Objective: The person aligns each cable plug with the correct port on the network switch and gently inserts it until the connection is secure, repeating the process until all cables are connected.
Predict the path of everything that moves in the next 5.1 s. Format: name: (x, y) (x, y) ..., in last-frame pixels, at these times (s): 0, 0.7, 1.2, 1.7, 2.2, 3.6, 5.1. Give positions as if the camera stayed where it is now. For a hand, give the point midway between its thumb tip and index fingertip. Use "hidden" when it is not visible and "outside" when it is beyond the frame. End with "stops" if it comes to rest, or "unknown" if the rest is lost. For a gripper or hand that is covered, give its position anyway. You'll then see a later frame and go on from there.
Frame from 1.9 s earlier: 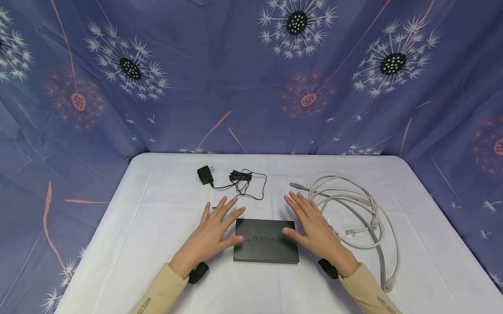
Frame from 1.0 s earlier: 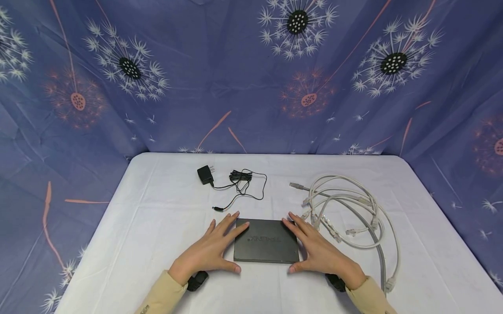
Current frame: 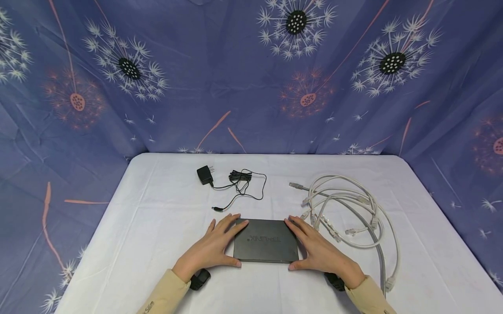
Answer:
dark gray network switch: (266, 241) (266, 241) (266, 236) (266, 232) (266, 229) (265, 221) (261, 209)
left hand: (248, 243) (248, 242) (246, 235) (246, 231) (247, 227) (248, 209) (244, 205)
right hand: (292, 243) (291, 242) (292, 238) (294, 235) (295, 233) (296, 229) (290, 223)

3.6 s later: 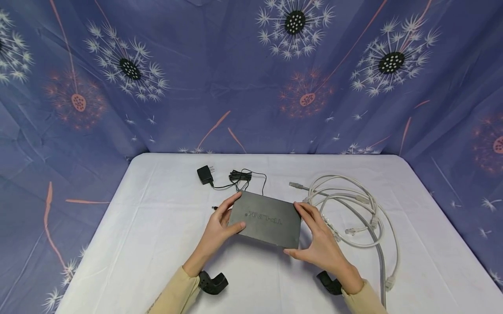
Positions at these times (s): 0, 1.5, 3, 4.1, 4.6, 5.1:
dark gray network switch: (265, 220) (260, 208) (254, 206) (246, 217) (244, 219) (232, 219)
left hand: (247, 209) (244, 204) (239, 197) (234, 200) (233, 201) (222, 201)
right hand: (295, 229) (289, 222) (278, 226) (274, 231) (275, 229) (276, 215)

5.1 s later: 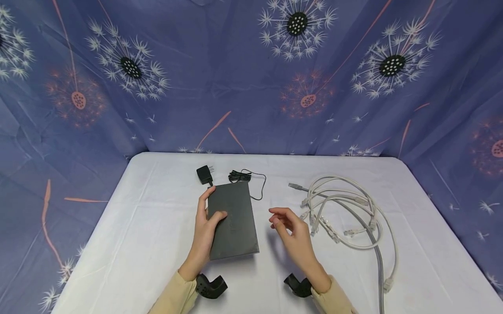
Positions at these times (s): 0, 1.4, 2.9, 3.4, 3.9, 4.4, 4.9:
dark gray network switch: (232, 220) (196, 229) (196, 231) (199, 232) (206, 233) (214, 233) (220, 234)
left hand: (222, 201) (186, 209) (188, 211) (193, 212) (200, 212) (209, 212) (216, 212)
right hand: (276, 216) (254, 205) (228, 211) (236, 209) (252, 205) (263, 204) (267, 204)

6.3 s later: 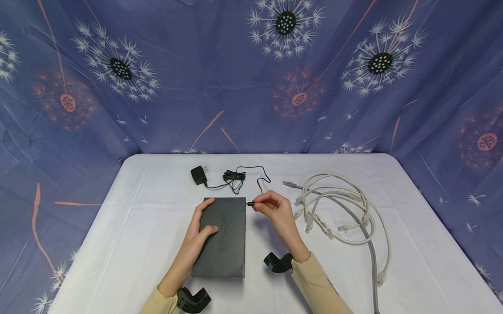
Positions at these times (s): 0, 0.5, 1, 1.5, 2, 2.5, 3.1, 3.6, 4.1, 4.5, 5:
right hand: (259, 204) (258, 204) (260, 204) (263, 202) (279, 198) (300, 196) (309, 200) stops

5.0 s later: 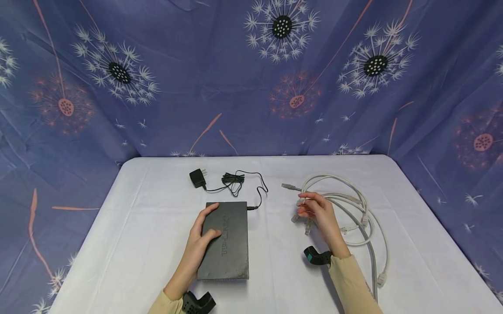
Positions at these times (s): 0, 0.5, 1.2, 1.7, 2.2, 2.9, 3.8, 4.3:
dark gray network switch: (224, 240) (225, 237) (230, 235) (230, 234) (232, 235) stops
left hand: (223, 218) (222, 216) (228, 212) (228, 212) (231, 213) stops
right hand: (308, 198) (297, 200) (285, 205) (277, 206) (274, 205) (274, 207) stops

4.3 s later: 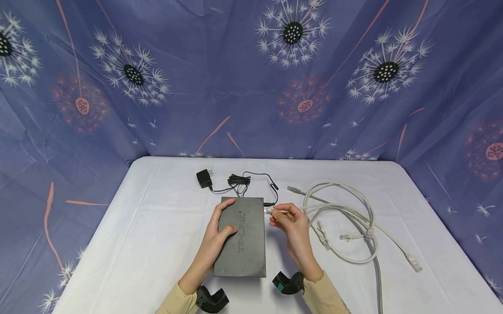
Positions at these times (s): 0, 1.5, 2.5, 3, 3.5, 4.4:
dark gray network switch: (240, 236) (241, 238) (239, 241) (239, 242) (237, 244) (240, 247)
left hand: (239, 214) (241, 216) (239, 220) (238, 221) (238, 222) (240, 225)
right hand: (277, 211) (277, 214) (282, 217) (296, 210) (312, 202) (313, 206)

